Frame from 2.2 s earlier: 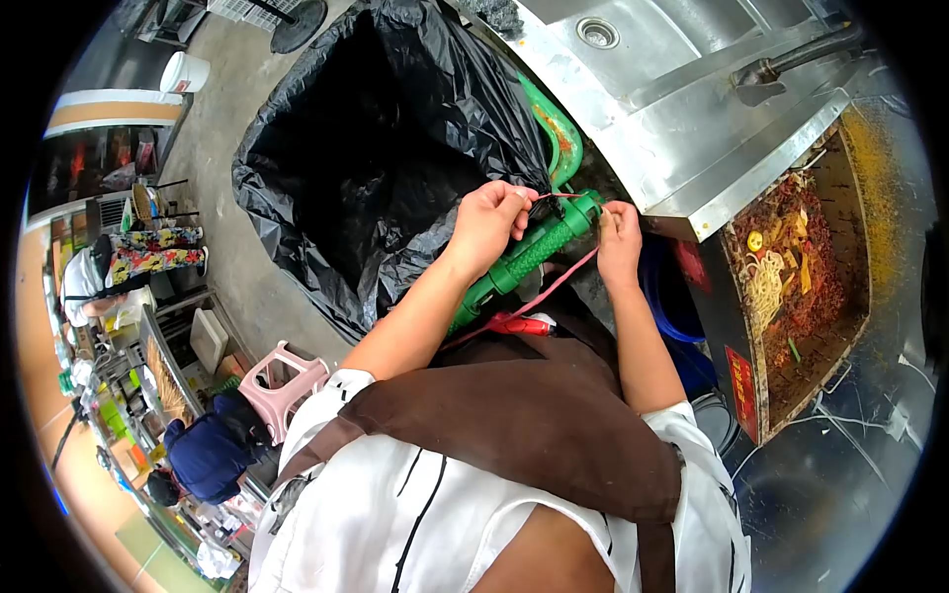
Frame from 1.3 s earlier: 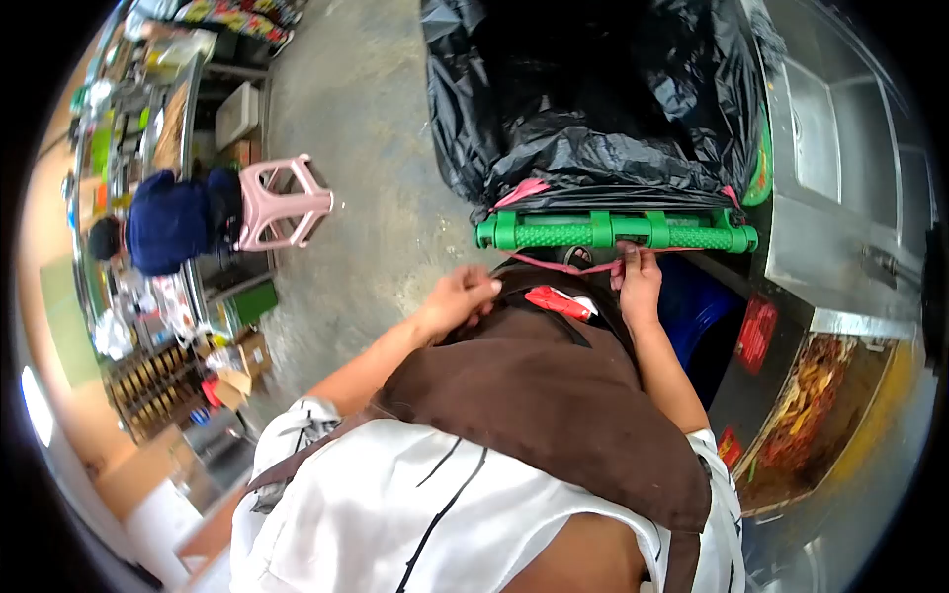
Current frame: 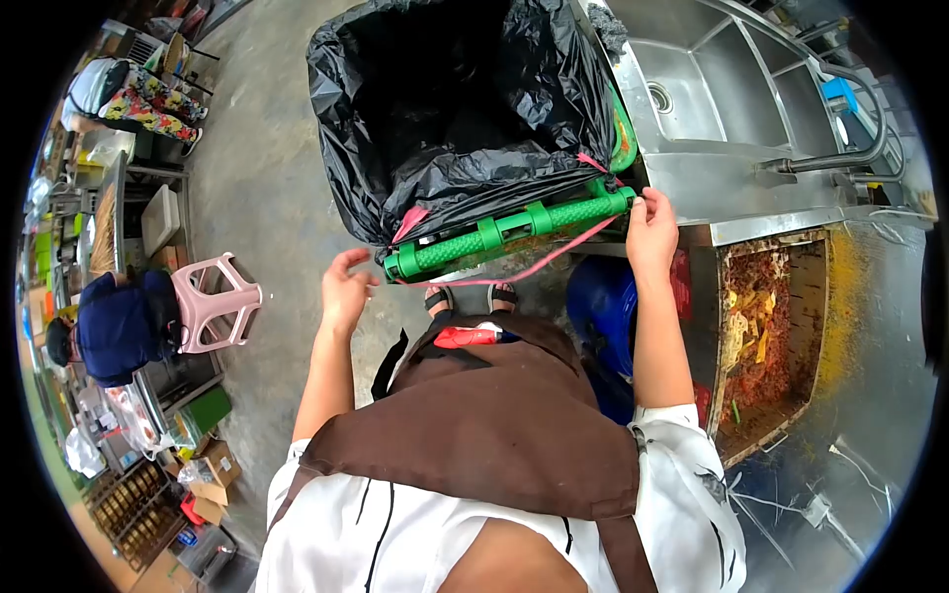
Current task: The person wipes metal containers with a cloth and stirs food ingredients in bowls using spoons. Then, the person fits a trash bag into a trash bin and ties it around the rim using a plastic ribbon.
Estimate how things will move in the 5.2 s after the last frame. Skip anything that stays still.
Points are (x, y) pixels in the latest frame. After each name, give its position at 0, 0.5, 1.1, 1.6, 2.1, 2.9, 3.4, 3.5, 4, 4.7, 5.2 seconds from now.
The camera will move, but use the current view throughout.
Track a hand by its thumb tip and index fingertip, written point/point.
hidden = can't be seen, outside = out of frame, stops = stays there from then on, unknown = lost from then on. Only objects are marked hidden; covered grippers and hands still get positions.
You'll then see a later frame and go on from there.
pink plastic ribbon: (526, 273) (515, 273) (515, 273) (515, 273) (515, 273) (515, 275) (514, 280) (512, 282) (516, 256) (519, 262) (521, 264)
left hand: (368, 270)/(367, 252) (377, 258)/(367, 244) (387, 224)/(391, 212) (378, 209)/(354, 166) (370, 190)/(338, 152) (414, 292)/(418, 286) (461, 267)/(474, 268) (472, 264)/(485, 264) (498, 259)/(510, 255) (517, 277)/(512, 258) (522, 281)/(530, 274)
right hand: (639, 200)/(645, 192) (547, 196)/(546, 182) (619, 180)/(630, 166) (575, 137)/(582, 115) (516, 184)/(522, 145) (593, 225)/(591, 224) (545, 256)/(533, 254) (540, 256)/(529, 254) (529, 253)/(521, 249) (527, 273)/(511, 264) (532, 270)/(515, 263)

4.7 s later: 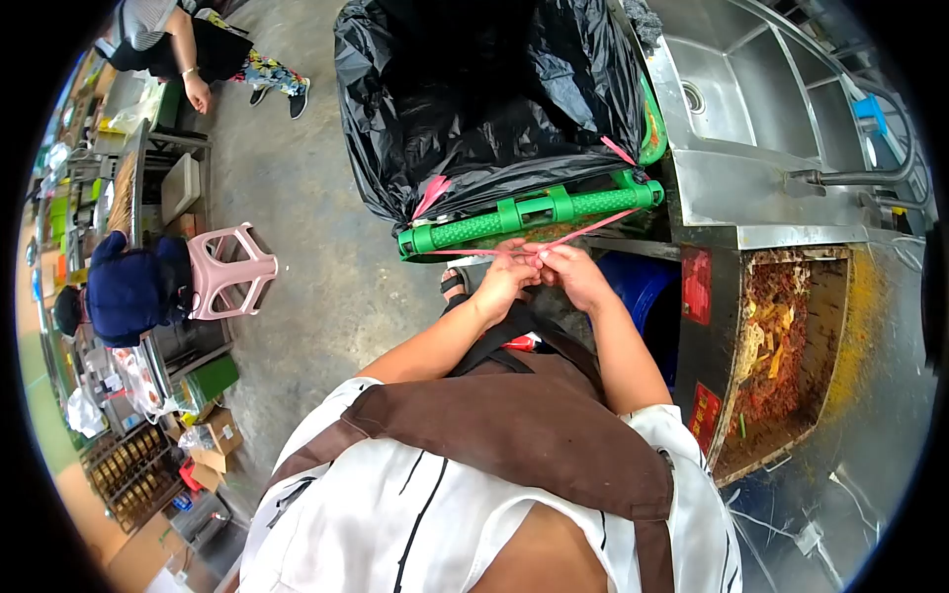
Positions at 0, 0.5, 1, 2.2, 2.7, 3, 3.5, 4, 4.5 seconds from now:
pink plastic ribbon: (537, 249) (539, 252) (533, 266) (549, 251) (566, 249) (584, 249) (575, 256) (620, 176) (584, 162)
left hand: (533, 264)/(529, 245) (537, 268)/(546, 261) (515, 262)/(521, 263) (526, 240)/(536, 244) (552, 249)/(560, 259) (644, 220)/(665, 195) (629, 224)/(664, 189) (637, 235)/(656, 211) (656, 203)/(666, 187)
right hand: (543, 260)/(528, 251) (548, 258)/(531, 250) (551, 261)/(541, 253) (635, 221)/(636, 219) (643, 216)/(645, 218) (644, 216)/(645, 217) (656, 225)/(653, 223) (665, 206)/(669, 194) (669, 200)/(676, 187)

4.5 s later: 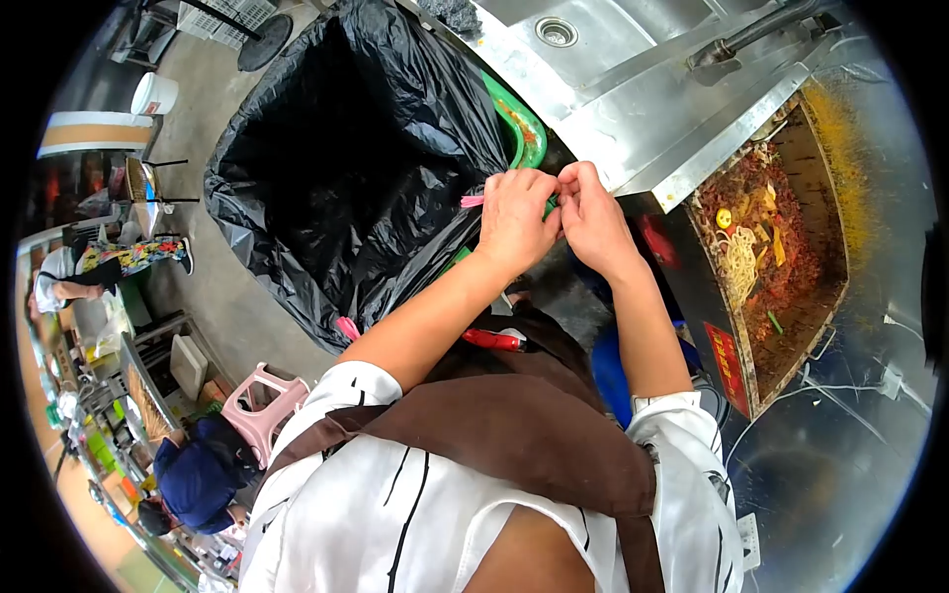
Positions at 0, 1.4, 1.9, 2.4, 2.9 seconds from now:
pink plastic ribbon: (474, 200) (560, 202) (536, 245) (535, 242) (536, 254)
left hand: (556, 211)/(556, 191) (559, 197)/(557, 190) (565, 188)/(560, 186) (565, 192)/(557, 187) (566, 205)/(563, 192)
right hand: (567, 200)/(567, 181) (567, 210)/(576, 202) (573, 203)/(588, 199) (567, 201)/(575, 199) (573, 209)/(569, 200)

